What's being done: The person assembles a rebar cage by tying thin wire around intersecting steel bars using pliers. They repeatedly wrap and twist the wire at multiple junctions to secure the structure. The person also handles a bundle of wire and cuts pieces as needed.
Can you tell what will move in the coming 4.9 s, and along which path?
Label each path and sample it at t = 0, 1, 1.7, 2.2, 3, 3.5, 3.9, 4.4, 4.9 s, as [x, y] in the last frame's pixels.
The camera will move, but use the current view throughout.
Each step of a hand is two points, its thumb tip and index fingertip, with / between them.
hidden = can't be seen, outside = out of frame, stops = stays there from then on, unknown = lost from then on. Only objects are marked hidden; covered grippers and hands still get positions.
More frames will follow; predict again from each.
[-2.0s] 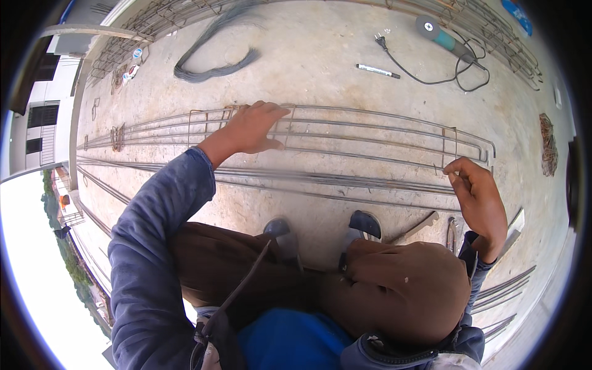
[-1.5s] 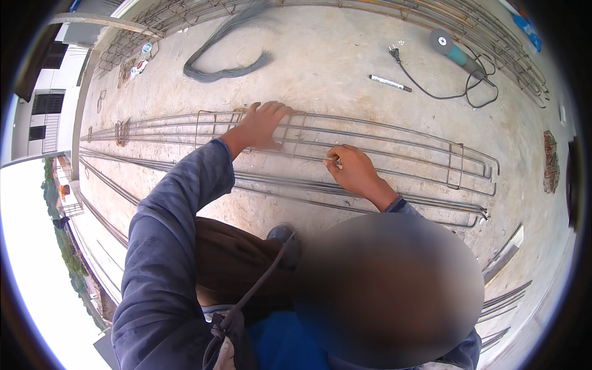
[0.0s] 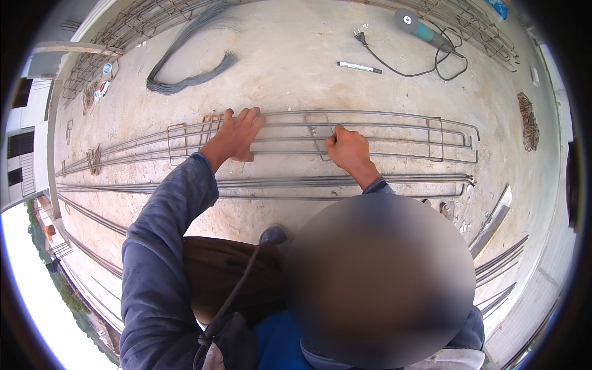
long rebar cage: [287, 134] [326, 133] [350, 134] [390, 130] [399, 138] [390, 135] [378, 128] [396, 134] [400, 135]
rectangular steel stirrup: [320, 134] [369, 133] [397, 134] [397, 133] [395, 140] [390, 137] [397, 134] [390, 133] [390, 130]
short piece of tie wire: [331, 131] hidden hidden hidden hidden hidden hidden [427, 198] hidden
left hand: [246, 157]/[261, 120] [305, 111]/[298, 112] [306, 113]/[295, 113] [381, 111]/[369, 106] [397, 110]/[380, 119] [396, 111]/[379, 119] [404, 112]/[388, 112] [396, 158]/[380, 157] [394, 157]/[375, 162]
right hand: [331, 138]/[337, 139] [378, 128]/[381, 133] [404, 128]/[407, 134] [404, 135]/[407, 138] [396, 160]/[405, 144] [392, 164]/[399, 146] [395, 163]/[402, 145] [427, 205]/[431, 197] [374, 219]/[373, 210]

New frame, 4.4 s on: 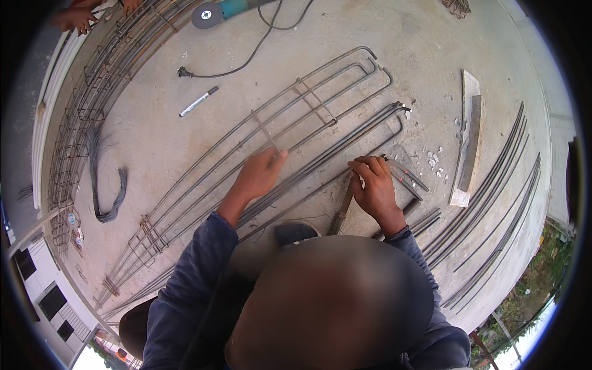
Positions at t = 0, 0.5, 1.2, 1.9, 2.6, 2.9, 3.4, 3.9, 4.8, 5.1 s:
short piece of tie wire: [350, 168] hidden hidden [288, 156] hidden hidden hidden hidden hidden hidden
left hand: [285, 154]/[276, 160] [282, 155]/[274, 169] stops
right hand: [356, 175]/[353, 165] [305, 223]/[299, 216] [299, 217]/[296, 210] [295, 158]/[296, 155] [308, 90]/[316, 98] [311, 89]/[318, 97] [309, 90]/[317, 98] [328, 80]/[334, 76] [372, 47]/[366, 47] [371, 46]/[366, 44]

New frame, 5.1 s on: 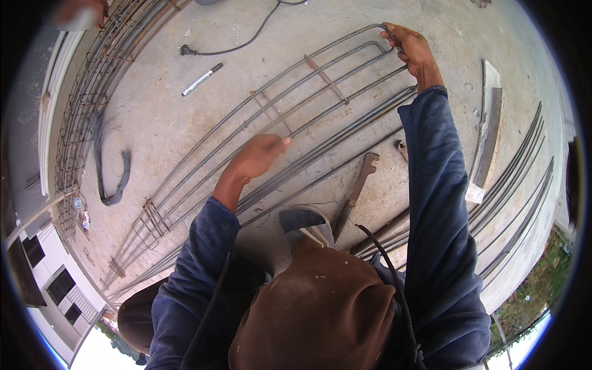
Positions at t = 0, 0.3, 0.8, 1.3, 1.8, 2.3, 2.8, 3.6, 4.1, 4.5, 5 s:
right hand: [389, 26]/[383, 24] [392, 26]/[386, 22] [394, 26]/[388, 27] [316, 60]/[315, 49] [315, 63]/[313, 54] [316, 61]/[317, 54] [338, 50]/[329, 39] [322, 57]/[311, 51] [325, 54]/[312, 49] [324, 55]/[313, 50] [331, 166]/[330, 161]

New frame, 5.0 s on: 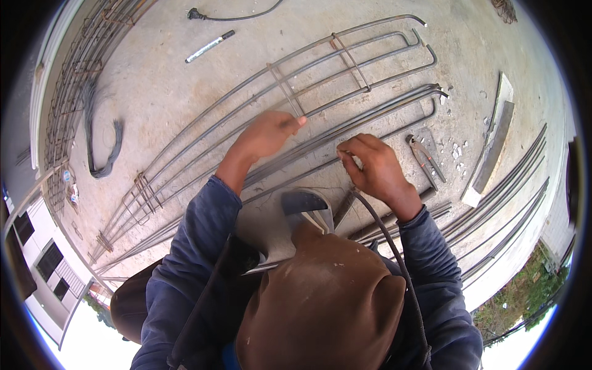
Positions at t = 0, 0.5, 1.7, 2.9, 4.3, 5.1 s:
long rebar cage: [253, 108] [252, 110] [244, 112] [243, 117] [254, 106] [249, 109]
short piece of tie wire: [337, 153] hidden [313, 130] [302, 118] [309, 121] [309, 111]
left hand: [306, 120]/[292, 136] [310, 118]/[294, 134] [312, 120]/[290, 120] [312, 118]/[301, 130] [310, 118]/[297, 124] [311, 118]/[300, 130]
right hand: [345, 153]/[344, 147] [286, 197]/[281, 188] [319, 139]/[319, 142] [315, 113]/[313, 106] [313, 115]/[313, 115] [319, 102]/[326, 97]

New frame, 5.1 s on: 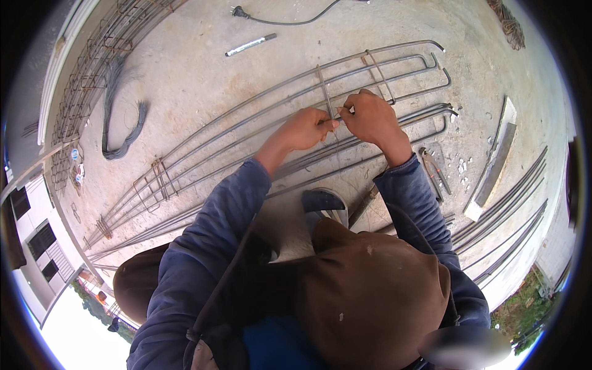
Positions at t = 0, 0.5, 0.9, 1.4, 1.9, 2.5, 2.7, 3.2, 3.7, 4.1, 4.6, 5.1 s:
short piece of tie wire: [337, 117] [334, 128] [332, 131] [333, 130] [339, 125] [342, 117] [331, 133] [349, 124] [336, 123] [336, 132] [337, 123] [337, 123]
metal pliers: [433, 171] [433, 171] [433, 171] [433, 171] [433, 171] [433, 171] [433, 171] [433, 171] [437, 165] [360, 157] [366, 148] [362, 146]
left hand: [338, 123]/[326, 134] [338, 112]/[332, 131] [341, 111]/[332, 131] [342, 113]/[332, 132] [342, 116]/[334, 131] [342, 118]/[334, 131] [342, 117]/[336, 130] [342, 114]/[335, 128] [337, 128]/[325, 135] [337, 145]/[350, 139] [360, 127]/[368, 126] [366, 121]/[376, 126]
right hand: [347, 110]/[352, 106] [340, 134]/[342, 130] [340, 124]/[347, 127] [339, 127]/[344, 128] [351, 133]/[353, 135] [357, 125]/[360, 124] [337, 146]/[339, 144] [367, 134]/[370, 139] [435, 178]/[440, 174] [378, 173]/[389, 178] [375, 173]/[380, 163] [378, 170]/[380, 158]

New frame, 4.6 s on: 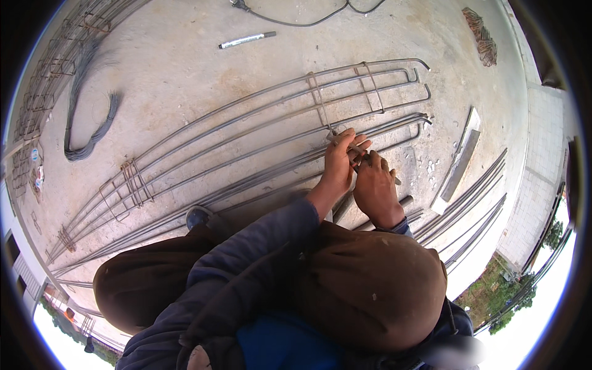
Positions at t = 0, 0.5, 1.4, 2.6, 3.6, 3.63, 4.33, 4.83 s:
metal pliers: [356, 153] [351, 150] [359, 142] [366, 146] [367, 141] [368, 141] [366, 111] [354, 160]
left hand: [349, 132]/[353, 131] [354, 126]/[362, 132] [354, 116]/[362, 131] [359, 119]/[361, 134] [359, 117]/[363, 130] [359, 115]/[363, 127] [354, 99]/[378, 107] [361, 129]/[357, 150]
right hand: [361, 175]/[365, 166] [364, 173]/[365, 161] [383, 157]/[383, 141] [382, 159]/[390, 151] [397, 167]/[392, 140] [402, 161]/[395, 136] [402, 104]/[395, 100] [359, 185]/[362, 194]

